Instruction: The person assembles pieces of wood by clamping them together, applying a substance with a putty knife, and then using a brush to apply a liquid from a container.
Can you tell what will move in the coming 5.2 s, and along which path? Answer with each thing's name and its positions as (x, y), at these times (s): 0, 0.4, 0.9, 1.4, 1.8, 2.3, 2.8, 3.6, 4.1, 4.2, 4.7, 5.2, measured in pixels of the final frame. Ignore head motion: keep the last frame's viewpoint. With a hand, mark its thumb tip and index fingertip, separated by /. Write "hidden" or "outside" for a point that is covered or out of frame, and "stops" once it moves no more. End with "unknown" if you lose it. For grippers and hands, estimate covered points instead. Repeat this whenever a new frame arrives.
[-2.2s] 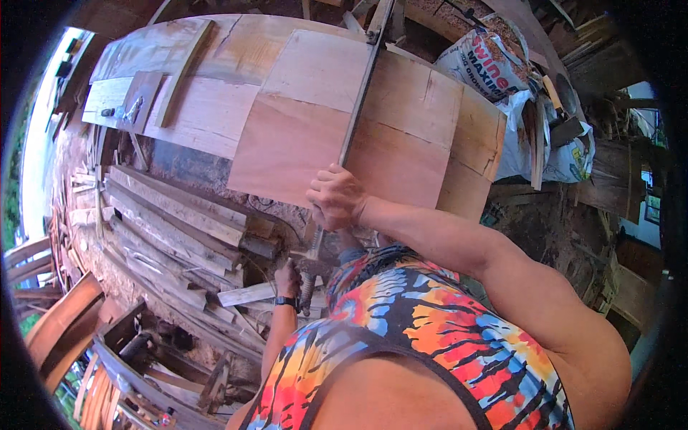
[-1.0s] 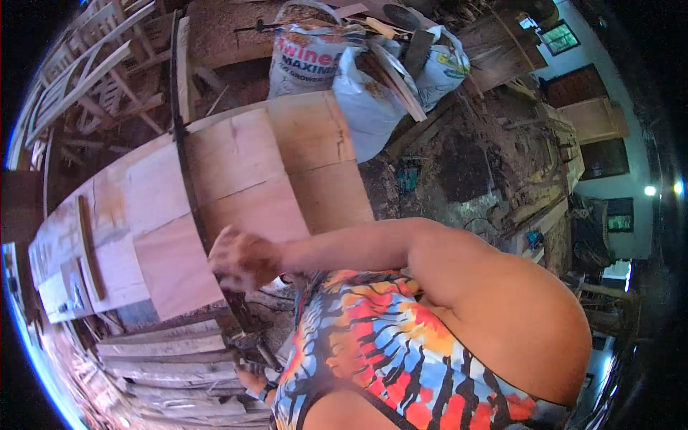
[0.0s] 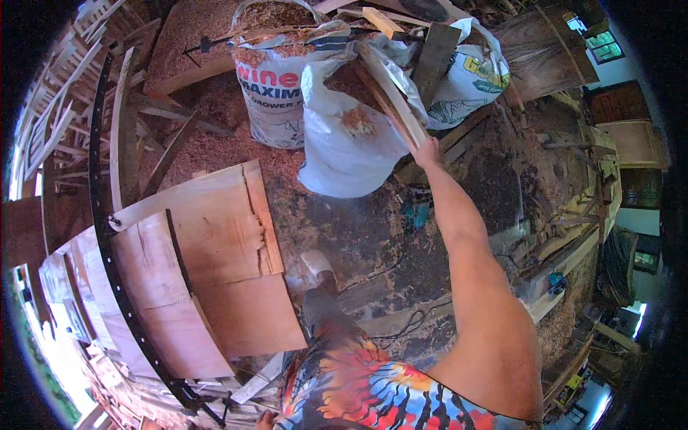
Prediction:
long pale wooden strip: (393, 95) (407, 109) (279, 171) (241, 233) (209, 267) stops
putty knife with black and orange handle: (72, 328) (72, 328) (72, 328) (72, 328) (72, 328) (72, 328) (72, 328) (74, 327) (51, 325) (48, 318) (129, 367) (192, 304)
left hand: (269, 401)/(272, 400) (274, 395)/(271, 392) (274, 407)/(272, 404) (275, 413)/(276, 411) (209, 411)/(208, 409) (183, 403)/(176, 397) (82, 343)/(78, 337) (74, 333)/(74, 329) (56, 327)/(57, 327) (53, 318)/(55, 314) (139, 373)/(135, 355) (161, 366)/(142, 344)
right hand: (414, 152)/(424, 141) (401, 179)/(407, 183) (292, 232)/(290, 222) (257, 267)/(265, 245) (200, 322)/(194, 300) (138, 393)/(127, 383) (153, 374)/(142, 366) (134, 368)/(128, 357) (124, 368)/(118, 357) (123, 374)/(115, 365) (156, 381)/(146, 366) (219, 302)/(215, 285)

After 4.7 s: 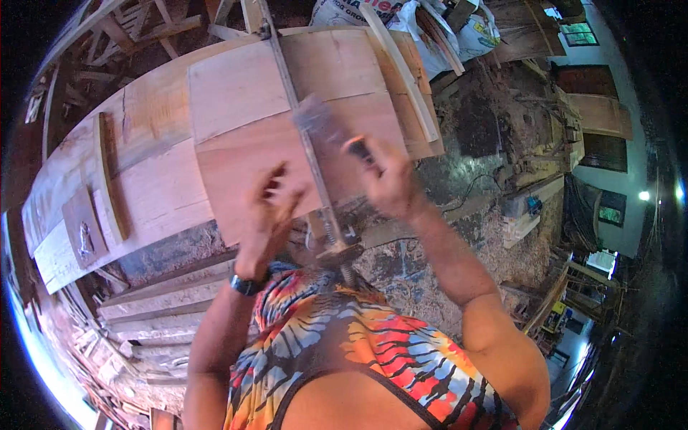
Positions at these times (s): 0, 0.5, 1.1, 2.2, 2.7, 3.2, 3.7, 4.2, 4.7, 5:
putty knife with black and orange handle: (338, 135) (392, 89) (350, 93) (284, 127) (272, 126) (150, 166) (96, 219) stops
left hand: (300, 188)/(284, 169) (275, 224)/(257, 186) (276, 223)/(259, 185) (278, 225)/(262, 193) (279, 229)/(264, 195) (271, 224)/(261, 197) (275, 217)/(273, 198) (252, 215)/(224, 183) (253, 157)/(241, 145) (303, 200)/(288, 190)
right hand: (359, 166)/(359, 136) (410, 93)/(402, 85) (364, 89)/(356, 78) (299, 148)/(305, 130) (306, 128)/(297, 113) (185, 159)/(173, 152) (116, 217)/(115, 208) (394, 82)/(404, 71) (409, 120)/(423, 111) (418, 120)/(411, 124)

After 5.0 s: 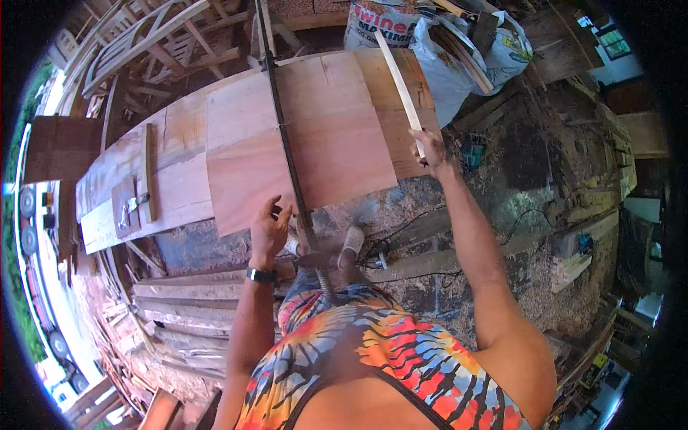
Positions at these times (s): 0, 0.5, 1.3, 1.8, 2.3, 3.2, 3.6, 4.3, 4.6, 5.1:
long pale wooden strip: (402, 92) (344, 113) (344, 129) (341, 127) (341, 127) (323, 133) (324, 132) (346, 130) stops
left hand: (290, 208)/(281, 200) (288, 203)/(281, 197) (290, 200)/(284, 195) (320, 219)/(306, 214) (313, 203)/(287, 206) (327, 226)/(333, 218) (324, 230)/(331, 227) (417, 296)/(416, 298) (382, 332)/(388, 331) (279, 307)/(277, 295)
right hand: (412, 133)/(411, 140) (360, 193)/(376, 178) (359, 195)/(389, 164) (407, 137)/(407, 109) (449, 129)/(446, 115) (320, 72)/(305, 67) (315, 65)/(304, 77) (299, 57)/(294, 52) (253, 116)/(258, 92) (269, 116)/(272, 87)

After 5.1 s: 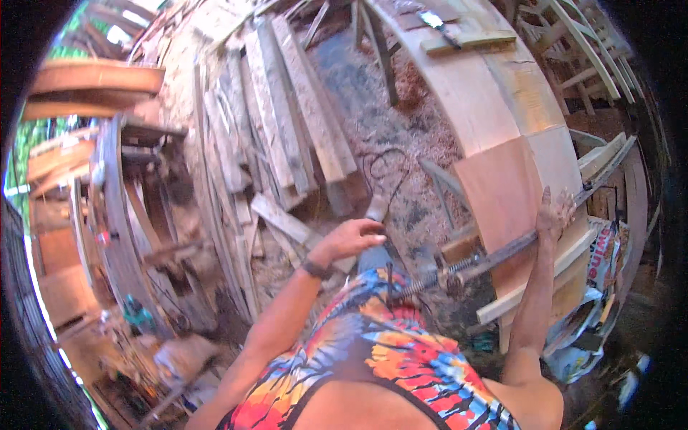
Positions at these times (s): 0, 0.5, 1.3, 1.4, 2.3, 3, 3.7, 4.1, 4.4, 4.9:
right hand: (546, 191)/(567, 190) (538, 196)/(560, 194) (555, 143)/(573, 152) (507, 67)/(525, 67) outside outside stops

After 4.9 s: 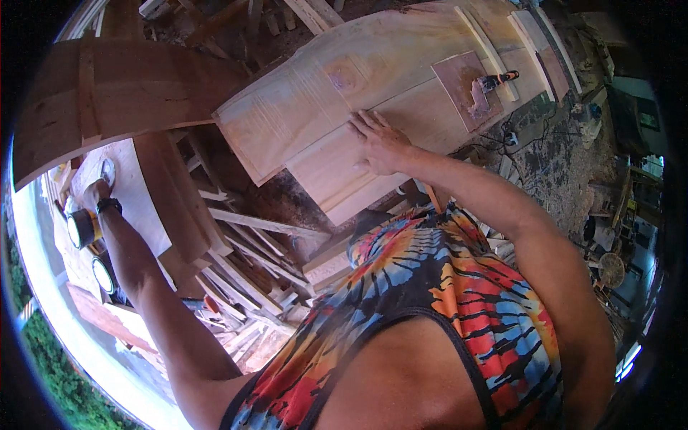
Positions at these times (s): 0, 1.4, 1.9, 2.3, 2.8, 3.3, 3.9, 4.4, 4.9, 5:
small round clear container of nails: (107, 173) (182, 188) (464, 102) (525, 103) (538, 110) (567, 118) (591, 111) (596, 104) (591, 82) (587, 75)
left hand: (103, 182)/(103, 188) (181, 208)/(179, 206) (434, 120)/(427, 115) (515, 111)/(510, 103) (449, 225)/(438, 220) (445, 162)/(437, 164) (541, 101)/(534, 97) (568, 104)/(562, 99) (559, 94)/(554, 89) (558, 92)/(553, 89)
right hand: (358, 163)/(352, 122) (349, 167)/(336, 131) (473, 88)/(441, 78) (503, 94)/(490, 90) (527, 95)/(518, 92) (556, 108)/(548, 105) (585, 107)/(578, 102) (589, 104)/(587, 99) (585, 86)/(582, 78) (580, 77)/(577, 70)

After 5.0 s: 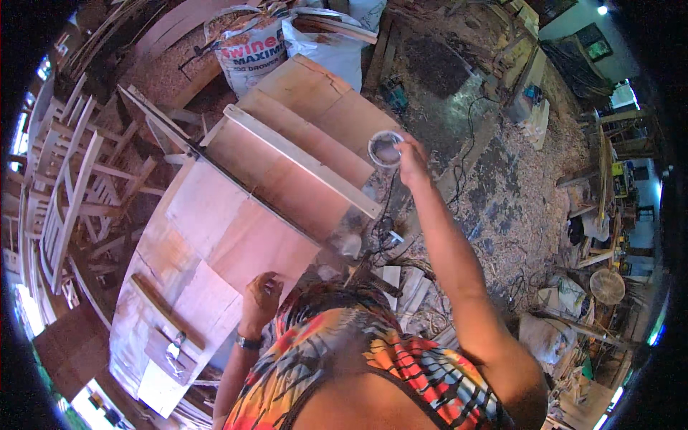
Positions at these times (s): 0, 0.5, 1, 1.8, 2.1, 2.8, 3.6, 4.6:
small round clear container of nails: (386, 149) (365, 123) (364, 124) (364, 124) (364, 124) (356, 126) (320, 95) hidden
left hand: (279, 283)/(275, 277) (278, 276)/(269, 279) (282, 274)/(272, 277) (280, 281)/(268, 287) (348, 287)/(332, 299) (246, 285)/(229, 295) (307, 236)/(291, 248) (475, 205)/(477, 204)
right hand: (396, 146)/(392, 129) (361, 105)/(356, 97) (341, 64)/(334, 76) (309, 84)/(307, 80) (357, 87)/(352, 85) (357, 125)/(350, 117) (323, 87)/(323, 85) (323, 231)/(318, 234)

